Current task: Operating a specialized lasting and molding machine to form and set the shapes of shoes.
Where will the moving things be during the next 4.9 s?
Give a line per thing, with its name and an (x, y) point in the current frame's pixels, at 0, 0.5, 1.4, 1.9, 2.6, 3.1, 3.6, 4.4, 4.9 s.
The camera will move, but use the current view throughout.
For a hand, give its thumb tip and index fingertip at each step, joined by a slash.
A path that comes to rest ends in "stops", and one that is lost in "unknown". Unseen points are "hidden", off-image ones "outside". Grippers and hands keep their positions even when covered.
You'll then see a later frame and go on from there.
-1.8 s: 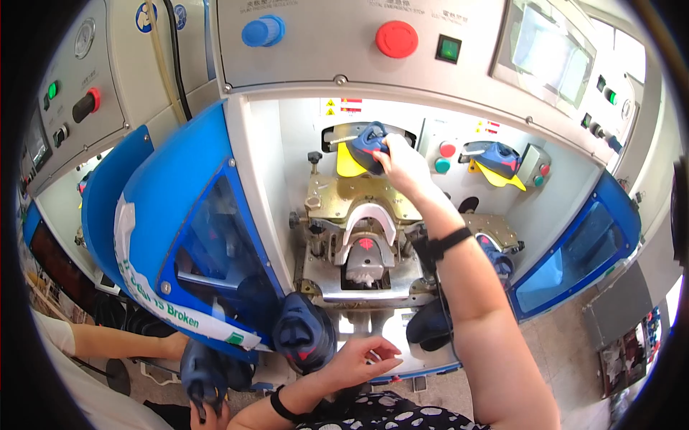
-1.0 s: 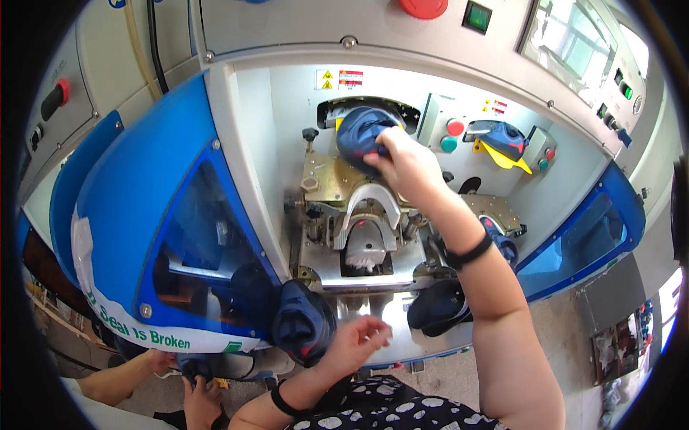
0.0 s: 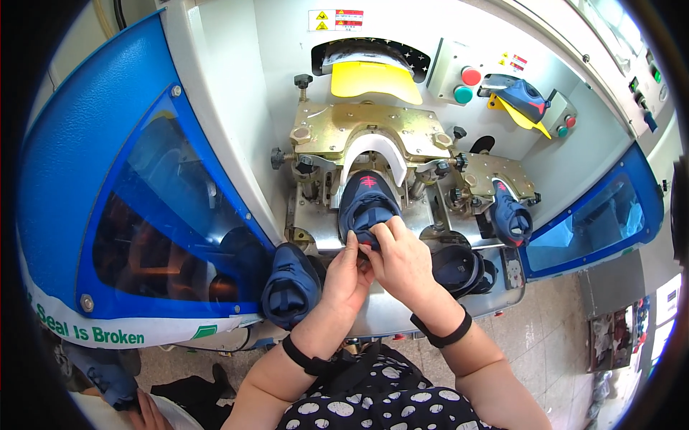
navy shoe upper with red heel: (454, 269) (454, 269) (454, 269) (450, 268) (411, 218) (383, 61) stops
navy shoe upper with red heel: (509, 215) (509, 215) (509, 215) (509, 215) (509, 215) (509, 215) (509, 215) (503, 263) (513, 278)
left hand: (347, 233)/(365, 237) (349, 238)/(364, 241) (339, 249)/(354, 246) (381, 276)/(386, 285) (400, 261)/(413, 239) (359, 284)/(379, 266) (396, 288)/(406, 274) (443, 292)/(446, 290) (456, 310)/(465, 284)
right hand: (365, 248)/(378, 236) (358, 240)/(376, 189) (359, 269)/(373, 217) (473, 283)/(473, 277) (450, 276)/(460, 252) (390, 69)/(402, 44) (445, 138)/(449, 120) (514, 262)/(523, 258) (537, 273)/(529, 279)

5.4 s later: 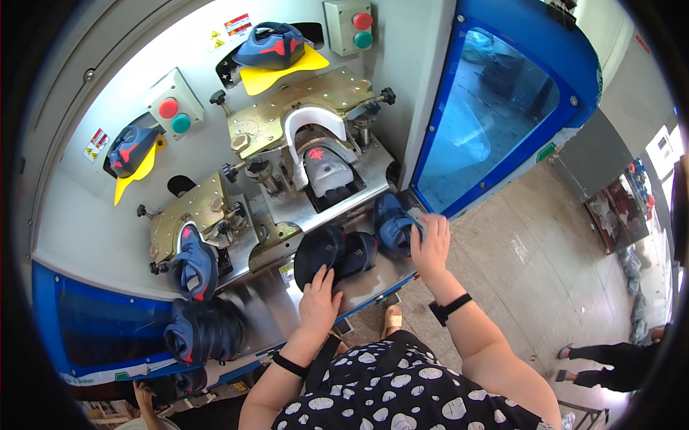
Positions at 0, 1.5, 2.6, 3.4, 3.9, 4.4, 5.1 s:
navy shoe upper with red heel: (396, 225) (382, 242) stops
navy shoe upper with red heel: (270, 46) (326, 179) (325, 177) (326, 181) stops
navy shoe upper with red heel: (321, 256) (321, 256) (321, 256) (321, 256) (295, 273) (265, 239) (258, 240)
left hand: (340, 295)/(333, 272) (329, 205)/(342, 203) (327, 207)/(343, 216) (328, 227)/(339, 230) (277, 309)/(286, 313) (267, 286)/(271, 265) (191, 249)/(201, 240)
right hand: (413, 230)/(422, 217) (344, 213)/(345, 202) (323, 201)/(316, 167) (329, 207)/(323, 168) (312, 272)/(309, 268) (308, 293)/(299, 274) (318, 283)/(293, 274)

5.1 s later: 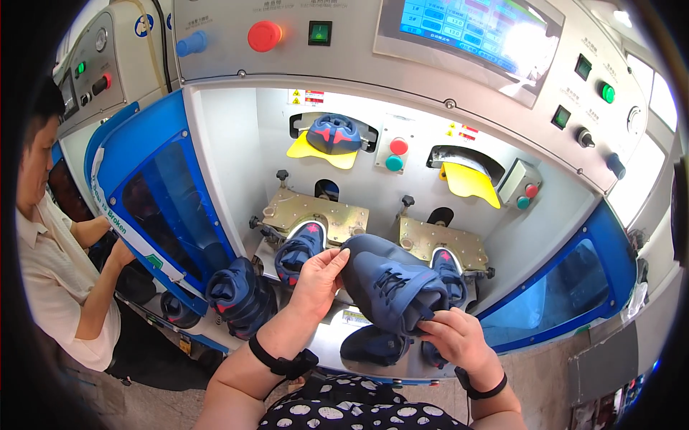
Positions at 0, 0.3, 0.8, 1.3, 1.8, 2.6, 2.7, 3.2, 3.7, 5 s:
navy shoe upper with red heel: (392, 285) (467, 224) (473, 170) stops
navy shoe upper with red heel: (374, 346) (374, 346) (374, 346) (374, 346) (376, 343) (360, 337) (361, 336) (348, 333) stops
left hand: (342, 250)/(352, 250) (335, 256)/(358, 262) (301, 293)/(322, 302) (317, 316)/(329, 322) (295, 319)/(302, 323) (341, 347)/(336, 344) (338, 349)/(332, 344) (274, 265)/(285, 267) (290, 270)/(295, 273) (289, 270)/(295, 276)
right hand: (425, 338)/(424, 322) (481, 269)/(492, 254) (502, 208)/(512, 197) (498, 239)/(501, 228) (399, 372)/(399, 357) (394, 352)/(390, 350) (391, 354)/(390, 349) (345, 363)/(343, 367) (326, 381)/(327, 380) (325, 367)/(325, 378)

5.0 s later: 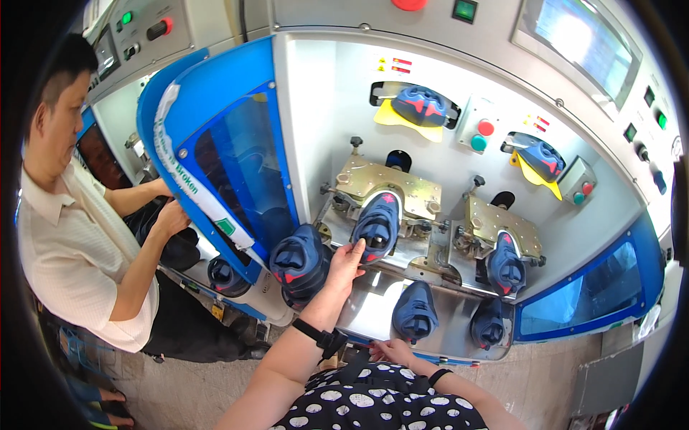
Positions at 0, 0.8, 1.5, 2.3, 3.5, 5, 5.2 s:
navy shoe upper with red heel: (376, 227) (376, 228) (294, 246) (304, 237) (301, 248) stops
navy shoe upper with red heel: (420, 106) (420, 106) (420, 106) (420, 106) (376, 229) (380, 219) (370, 211)
left hand: (362, 239)/(362, 246) (358, 243)/(359, 247) (264, 265)/(261, 246) (309, 250)/(301, 227) (355, 251)/(373, 256) (357, 246)/(366, 250) (351, 245)/(366, 242)
right hand: (376, 341)/(373, 352) (374, 344)/(373, 356) (371, 347)/(367, 349) (325, 267)/(314, 235) (361, 264)/(372, 253) (357, 242)/(381, 212) (343, 244)/(367, 214)

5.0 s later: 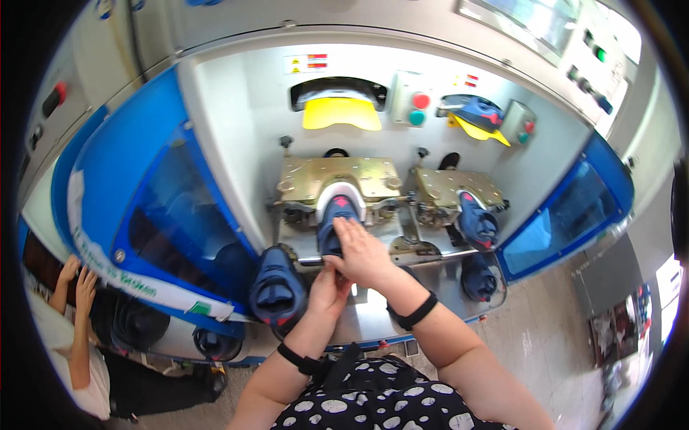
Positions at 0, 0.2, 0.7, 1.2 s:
left hand: (328, 260)/(338, 260) (321, 261)/(334, 252) (353, 268)/(360, 269) (342, 270)/(349, 276)
right hand: (329, 257)/(341, 218) (314, 264)/(325, 224) (315, 272)/(326, 234) (399, 340)/(401, 314)

